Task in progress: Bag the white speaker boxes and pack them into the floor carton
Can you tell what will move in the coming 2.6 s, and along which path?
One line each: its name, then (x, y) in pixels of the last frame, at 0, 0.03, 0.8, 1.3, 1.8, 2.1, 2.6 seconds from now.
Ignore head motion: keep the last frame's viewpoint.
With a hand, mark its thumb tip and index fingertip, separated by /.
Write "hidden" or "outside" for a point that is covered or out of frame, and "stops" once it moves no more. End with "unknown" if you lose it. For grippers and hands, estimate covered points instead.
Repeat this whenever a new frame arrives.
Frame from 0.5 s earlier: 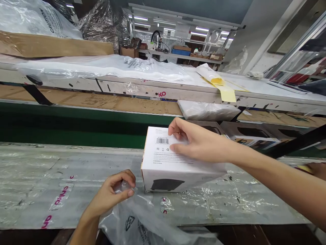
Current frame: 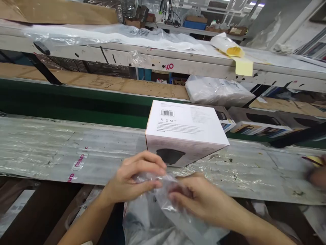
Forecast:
clear plastic bag: (171, 208) (169, 210) (169, 176) (205, 191) (231, 215) (221, 206) (209, 216)
right hand: (173, 201)/(172, 194) (176, 193)/(178, 198) (251, 151)/(247, 158) (242, 155)/(247, 160) (268, 211)/(256, 209) (249, 167)/(263, 184) (258, 169)/(252, 176)

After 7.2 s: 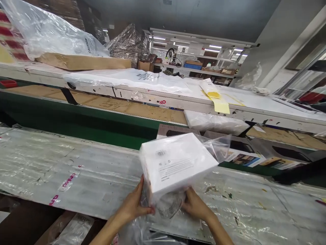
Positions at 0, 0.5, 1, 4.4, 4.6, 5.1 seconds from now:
white speaker box: (176, 167) (158, 170) (113, 172) (43, 152) stops
clear plastic bag: (181, 170) (161, 172) (99, 191) (47, 152) stops
clear plastic bag: hidden hidden hidden (175, 187) (178, 188) (170, 175)
right hand: (182, 202)/(177, 185) (153, 209)/(154, 201) (135, 191)/(138, 172) (200, 155)/(192, 151) (189, 162)/(183, 161) (179, 135)/(177, 136)

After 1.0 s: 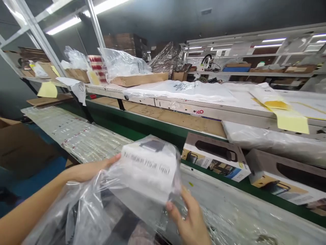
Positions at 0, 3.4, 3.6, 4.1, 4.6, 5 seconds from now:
white speaker box: (148, 174) (108, 144) stops
clear plastic bag: (138, 187) (110, 144) stops
white speaker box: (214, 157) (214, 157) (214, 157) (214, 157) (191, 146) (198, 151)
clear plastic bag: hidden (208, 214) (212, 216) (202, 195) (195, 182) (194, 177)
right hand: (166, 199)/(169, 180) (247, 183)/(234, 175) (230, 187)/(221, 183) (217, 151)/(213, 151) (198, 140)/(200, 139) (207, 148)/(210, 139)

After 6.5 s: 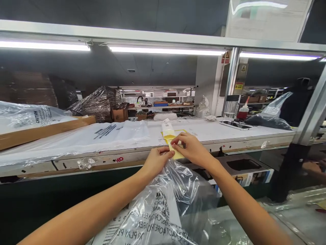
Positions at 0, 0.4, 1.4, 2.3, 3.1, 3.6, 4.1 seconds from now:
clear plastic bag: (160, 208) (163, 213) outside outside hidden hidden hidden
left hand: (180, 153)/(178, 152) (179, 154)/(177, 149) outside outside outside outside outside
right hand: (173, 145)/(171, 146) (174, 145)/(171, 147) (148, 189)/(151, 193) (135, 210)/(133, 214) outside (175, 243)/outside outside

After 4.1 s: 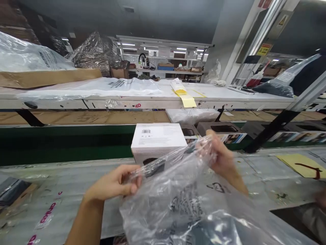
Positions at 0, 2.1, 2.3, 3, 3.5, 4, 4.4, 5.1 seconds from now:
white speaker box: (158, 144) hidden (173, 145) (96, 198) (90, 187) (82, 192) (81, 190) hidden
clear plastic bag: (186, 201) hidden (170, 149) (88, 202) (82, 195) (66, 201) (54, 200) hidden

